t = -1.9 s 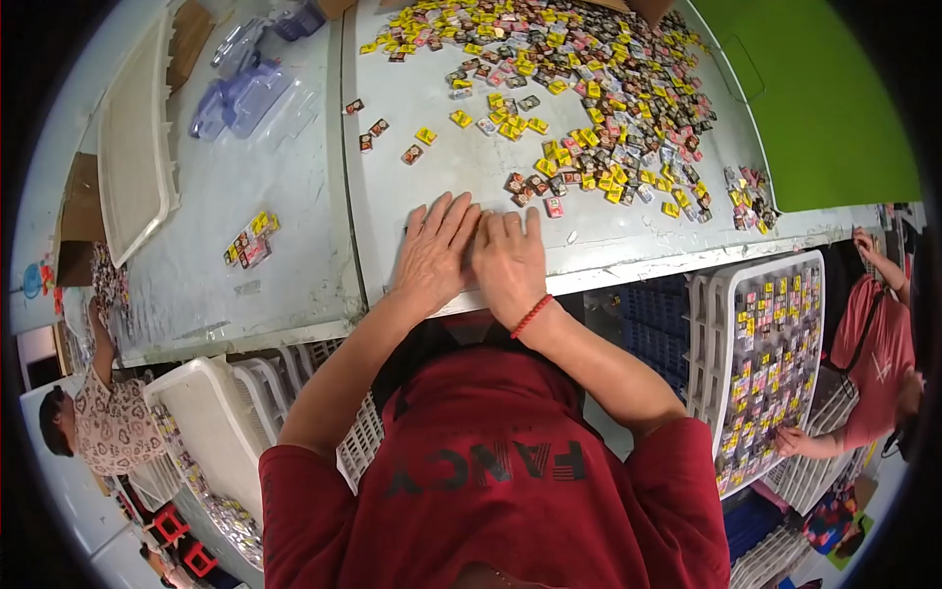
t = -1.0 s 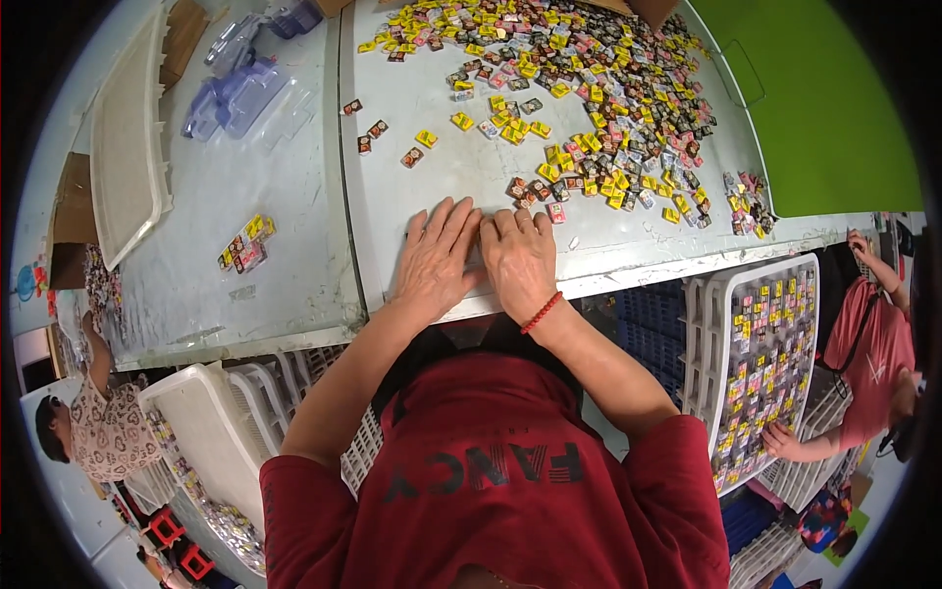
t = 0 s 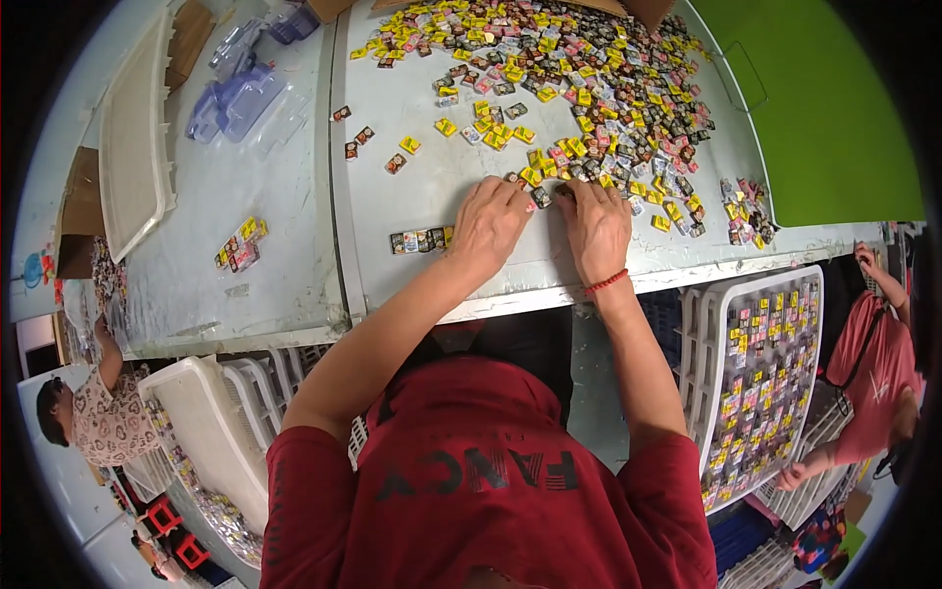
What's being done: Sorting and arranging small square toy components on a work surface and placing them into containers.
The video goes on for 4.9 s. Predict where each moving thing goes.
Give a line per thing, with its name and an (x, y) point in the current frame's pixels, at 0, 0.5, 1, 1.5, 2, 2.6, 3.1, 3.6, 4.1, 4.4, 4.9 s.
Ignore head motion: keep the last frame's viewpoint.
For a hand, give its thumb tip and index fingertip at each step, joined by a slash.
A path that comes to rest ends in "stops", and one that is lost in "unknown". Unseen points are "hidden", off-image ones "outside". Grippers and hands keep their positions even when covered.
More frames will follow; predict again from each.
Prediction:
left hand: (526, 214)/(523, 205) (536, 214)/(545, 189) (520, 193)/(523, 174) (443, 271)/(452, 254) (466, 285)/(461, 247) (451, 307)/(437, 258) (457, 296)/(444, 257) (362, 194)/(353, 174) (334, 162)/(323, 146) (416, 239)/(409, 226) (392, 224)/(387, 209)
right hand: (568, 199)/(570, 183) (566, 216)/(555, 192) (583, 209)/(573, 195) (482, 249)/(471, 232) (484, 258)/(472, 235) (465, 281)/(453, 247) (471, 289)/(460, 245) (464, 294)/(472, 241) (475, 277)/(480, 231) (511, 225)/(512, 197) (510, 218)/(510, 198)

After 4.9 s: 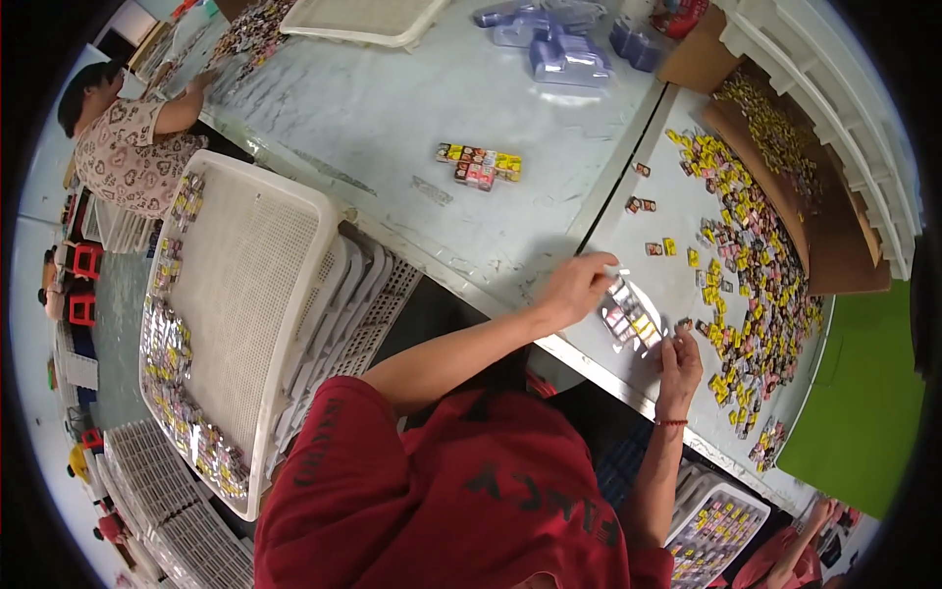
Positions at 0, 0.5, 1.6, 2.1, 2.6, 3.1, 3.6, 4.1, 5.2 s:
clear T-shaped blister tray: (631, 314) (482, 163) (472, 158) stops
clear T-shaped blister tray: hidden hidden (586, 132) (635, 319) stops
pale grey toy tile: hidden hidden hidden hidden hidden hidden (697, 240) (696, 239) (642, 251)
left hand: (611, 281)/(609, 264) (434, 143)/(431, 136) (588, 140)/(585, 138) (615, 347)/(620, 339) (638, 257)/(648, 240) (640, 258)/(642, 230) (659, 258)/(678, 232) (683, 247)/(688, 233) (640, 264)/(662, 236)
right hand: (666, 342)/(673, 329) (533, 162)/(538, 156) (560, 289)/(557, 276) (696, 338)/(700, 326) (688, 286)/(698, 271) (695, 281)/(705, 267) (681, 279)/(693, 268) (684, 281)/(691, 271) (697, 284)/(706, 273)

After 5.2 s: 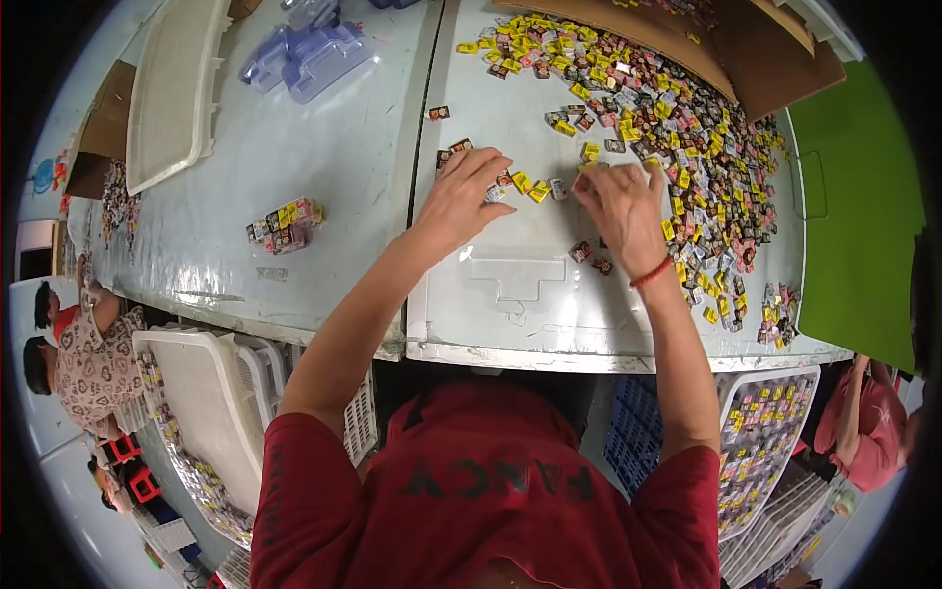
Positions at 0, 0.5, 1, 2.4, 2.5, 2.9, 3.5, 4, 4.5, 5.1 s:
yellow toy tile: (521, 183) (526, 185) (527, 186) (528, 176) (528, 176) (531, 182) (518, 232) (512, 270) (516, 269) hidden
yellow toy tile: (539, 190) (543, 187) (544, 184) (544, 178) (544, 178) (544, 184) (528, 232) (519, 272) (529, 271) (535, 271)
brown toy tile: (503, 180) hidden hidden (509, 178) (511, 178) (517, 180) hidden hidden (500, 269) hidden
pale grey toy tile: (558, 188) (558, 188) (558, 188) (557, 182) (559, 184) (558, 186) hidden hidden (541, 276) hidden
left hand: (503, 206)/(507, 164) (534, 205)/(541, 166) (545, 205)/(550, 162) (502, 200)/(502, 166) (504, 195)/(504, 157) (514, 194)/(526, 163) (513, 239)/(518, 220) (497, 280)/(502, 264) (491, 277)/(494, 258) (531, 283)/(542, 258)
right hand: (582, 191)/(586, 173) (578, 210)/(580, 188) (575, 209)/(579, 189) (569, 200)/(570, 170) (570, 199)/(570, 168) (566, 199)/(563, 167) (545, 238)/(541, 213) (541, 272)/(539, 247) (548, 280)/(546, 258) (568, 290)/(567, 272)

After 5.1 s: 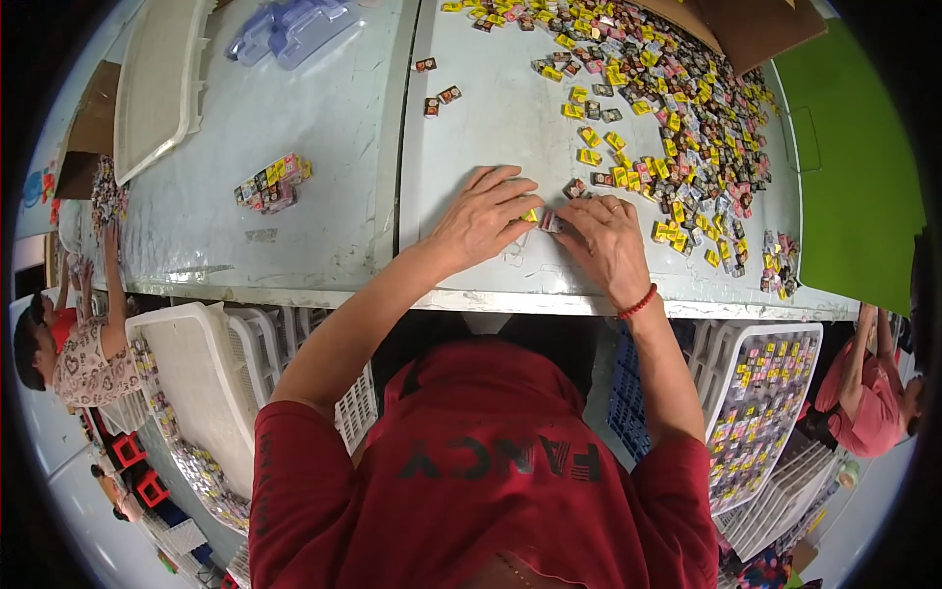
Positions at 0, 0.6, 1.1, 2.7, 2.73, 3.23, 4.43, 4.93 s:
pale grey toy tile: hidden hidden (564, 224) (546, 215) stops
brown toy tile: (431, 106) (431, 106) (431, 106) (555, 260) (555, 266) (566, 214) (557, 218) (557, 218)
left hand: (526, 229)/(536, 202) (519, 227)/(535, 195) (520, 227)/(536, 200) (557, 271)/(562, 239) (557, 276)/(564, 244) (534, 244)/(534, 187) (529, 240)/(530, 175) (569, 186)/(575, 175)
right hand: (564, 234)/(563, 214) (545, 228)/(542, 207) (574, 240)/(578, 224) (557, 257)/(548, 246) (560, 261)/(550, 250) (569, 219)/(573, 203) (585, 233)/(594, 211) (598, 205)/(605, 192)

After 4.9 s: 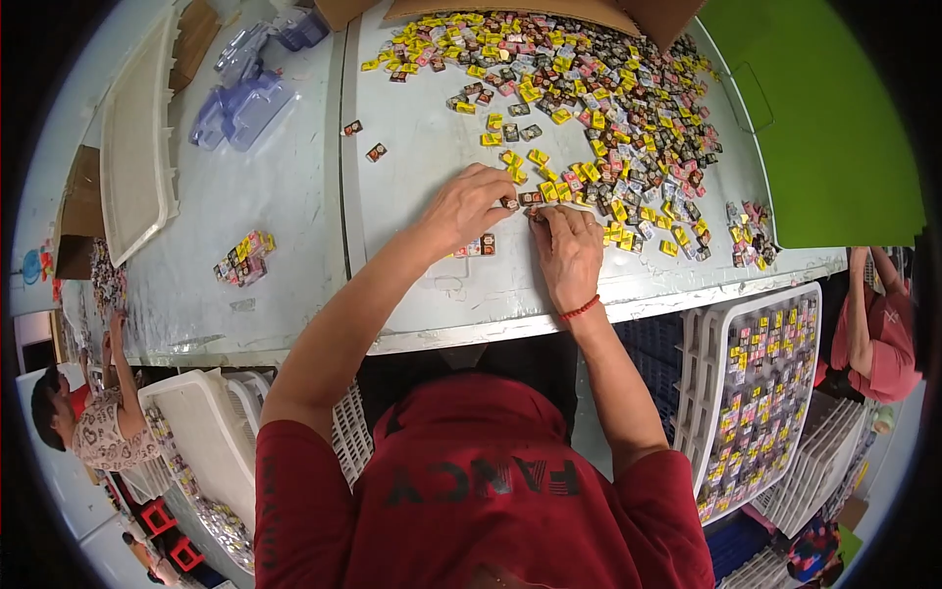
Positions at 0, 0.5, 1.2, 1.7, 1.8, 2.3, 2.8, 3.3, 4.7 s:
left hand: (506, 212)/(509, 200) (508, 220)/(517, 208) (529, 224)/(538, 198) (535, 217)/(538, 200) (536, 215)/(539, 197) (548, 214)/(557, 191) (476, 233)/(477, 208) (451, 273)/(456, 256) (453, 306)/(450, 269)
right hand: (537, 224)/(541, 209) (579, 204)/(581, 186) (573, 199)/(573, 179) (572, 221)/(581, 203) (571, 218)/(580, 201) (564, 218)/(567, 198) (523, 237)/(524, 218) (470, 270)/(465, 255) (480, 265)/(474, 245)

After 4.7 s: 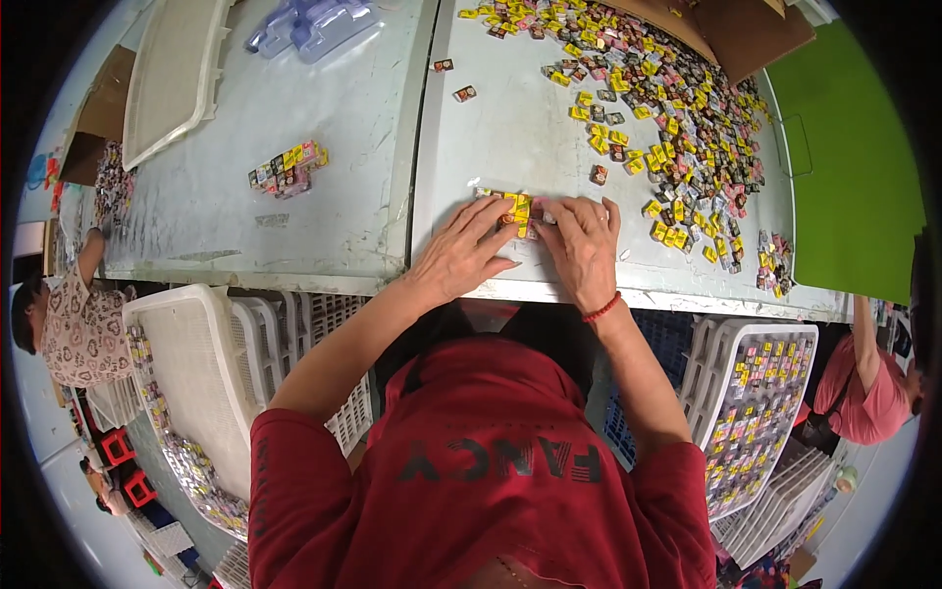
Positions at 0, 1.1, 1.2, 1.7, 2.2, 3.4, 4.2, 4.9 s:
clear T-shaped blister tray: (518, 212) (518, 212) (518, 212) (518, 212) (516, 217) (267, 160) (271, 173) (269, 162)
stack of filled blister trays: (290, 177) (290, 177) (290, 177) (290, 177) (290, 177) (290, 177) (302, 170) (299, 152)
yellow toy tile: (509, 197) hidden hidden hidden hidden (291, 142) hidden hidden
yellow toy tile: (523, 202) (523, 202) (523, 202) (523, 202) (518, 204) (290, 142) hidden hidden
left hand: (505, 263)/(516, 225) (519, 240)/(516, 212) (519, 240)/(515, 212) (519, 238)/(517, 211) (518, 239)/(516, 211) (252, 153)/(248, 147) (262, 210)/(265, 204) (270, 187)/(289, 181)
right hand: (544, 228)/(546, 206) (535, 201)/(533, 186) (536, 201)/(534, 186) (534, 203)/(537, 195) (536, 202)/(539, 195) (344, 128)/(350, 111) (348, 173)/(314, 128) (335, 159)/(326, 129)

